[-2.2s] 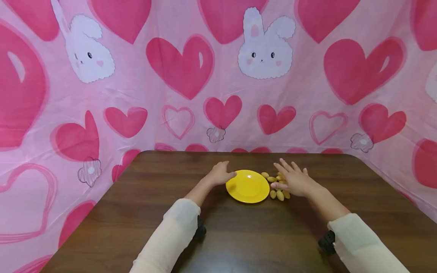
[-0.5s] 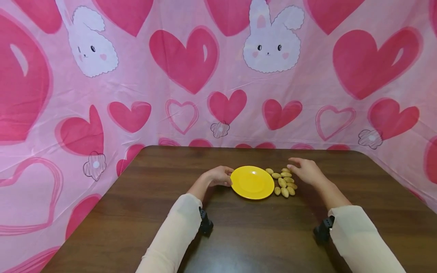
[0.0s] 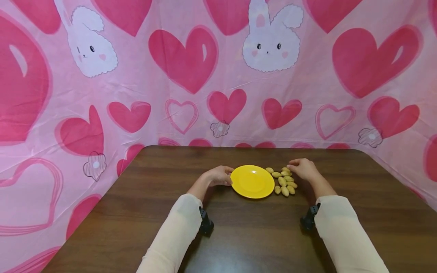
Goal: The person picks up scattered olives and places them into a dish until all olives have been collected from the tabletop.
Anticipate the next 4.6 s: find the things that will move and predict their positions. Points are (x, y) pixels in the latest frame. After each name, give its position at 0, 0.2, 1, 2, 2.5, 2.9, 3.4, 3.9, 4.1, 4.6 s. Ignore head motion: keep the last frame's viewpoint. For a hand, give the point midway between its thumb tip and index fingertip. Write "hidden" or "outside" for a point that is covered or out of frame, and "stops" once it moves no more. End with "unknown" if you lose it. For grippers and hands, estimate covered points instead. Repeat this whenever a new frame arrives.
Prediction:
tan olive: (285, 170) (285, 169) (284, 169) (269, 165) (258, 168) (256, 172) stops
right hand: (290, 165) (288, 167) (286, 170) (270, 165) (259, 169) (257, 171) (255, 172) (255, 171) (257, 169) (268, 162)

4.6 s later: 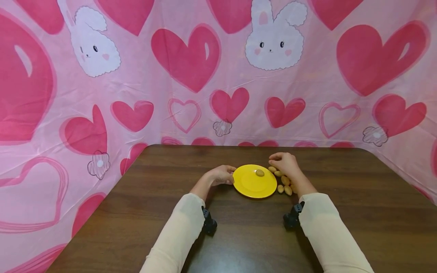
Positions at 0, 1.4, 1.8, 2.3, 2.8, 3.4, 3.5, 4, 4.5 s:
tan olive: (272, 169) (272, 169) (272, 168) (272, 165) (268, 162) (257, 162) (256, 163) (250, 167) (246, 172)
right hand: (271, 161) (273, 169) (274, 168) (274, 165) (269, 161) (259, 163) (257, 163) (249, 167) (246, 171)

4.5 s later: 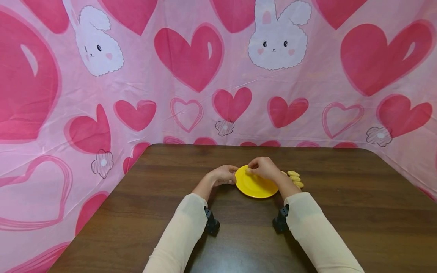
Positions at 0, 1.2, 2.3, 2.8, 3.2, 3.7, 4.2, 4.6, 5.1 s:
right hand: (249, 171) (248, 172) (260, 159) (274, 154) (284, 156) (292, 163) (295, 171) stops

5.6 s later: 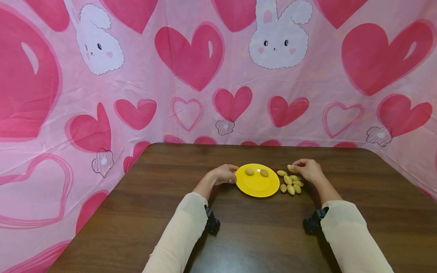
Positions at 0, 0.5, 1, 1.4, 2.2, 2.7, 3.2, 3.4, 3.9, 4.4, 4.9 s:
tan olive: (290, 168) (285, 165) (278, 165) (273, 167) (267, 173) stops
right hand: (293, 167) (288, 164) (280, 165) (274, 168) (268, 172) (266, 173) (266, 174) (265, 174) (265, 174) (267, 171) (274, 165)

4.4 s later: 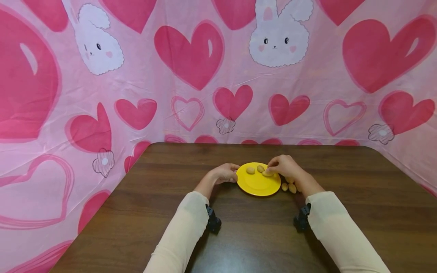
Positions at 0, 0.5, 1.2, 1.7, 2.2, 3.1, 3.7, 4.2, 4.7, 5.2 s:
tan olive: (283, 172) (283, 172) (283, 172) (283, 172) (282, 171) (282, 170) (280, 168) (277, 167) (273, 167) (270, 166)
right hand: (268, 170) (275, 164) (281, 162) (284, 166) (282, 171) (283, 171) (281, 169) (278, 167) (274, 167) (271, 167)

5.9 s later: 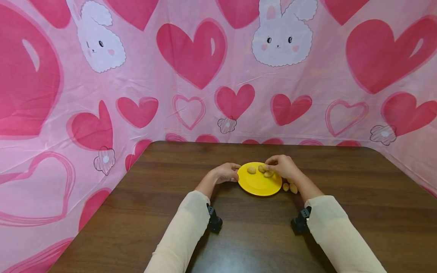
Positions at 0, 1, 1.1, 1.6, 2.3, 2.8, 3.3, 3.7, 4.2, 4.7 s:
tan olive: (266, 167) (258, 170) (258, 171) (257, 175) stops
right hand: (267, 167) (259, 170) (258, 171) (256, 174) (257, 174) (258, 171) (263, 169) (270, 166) (283, 167) (293, 170)

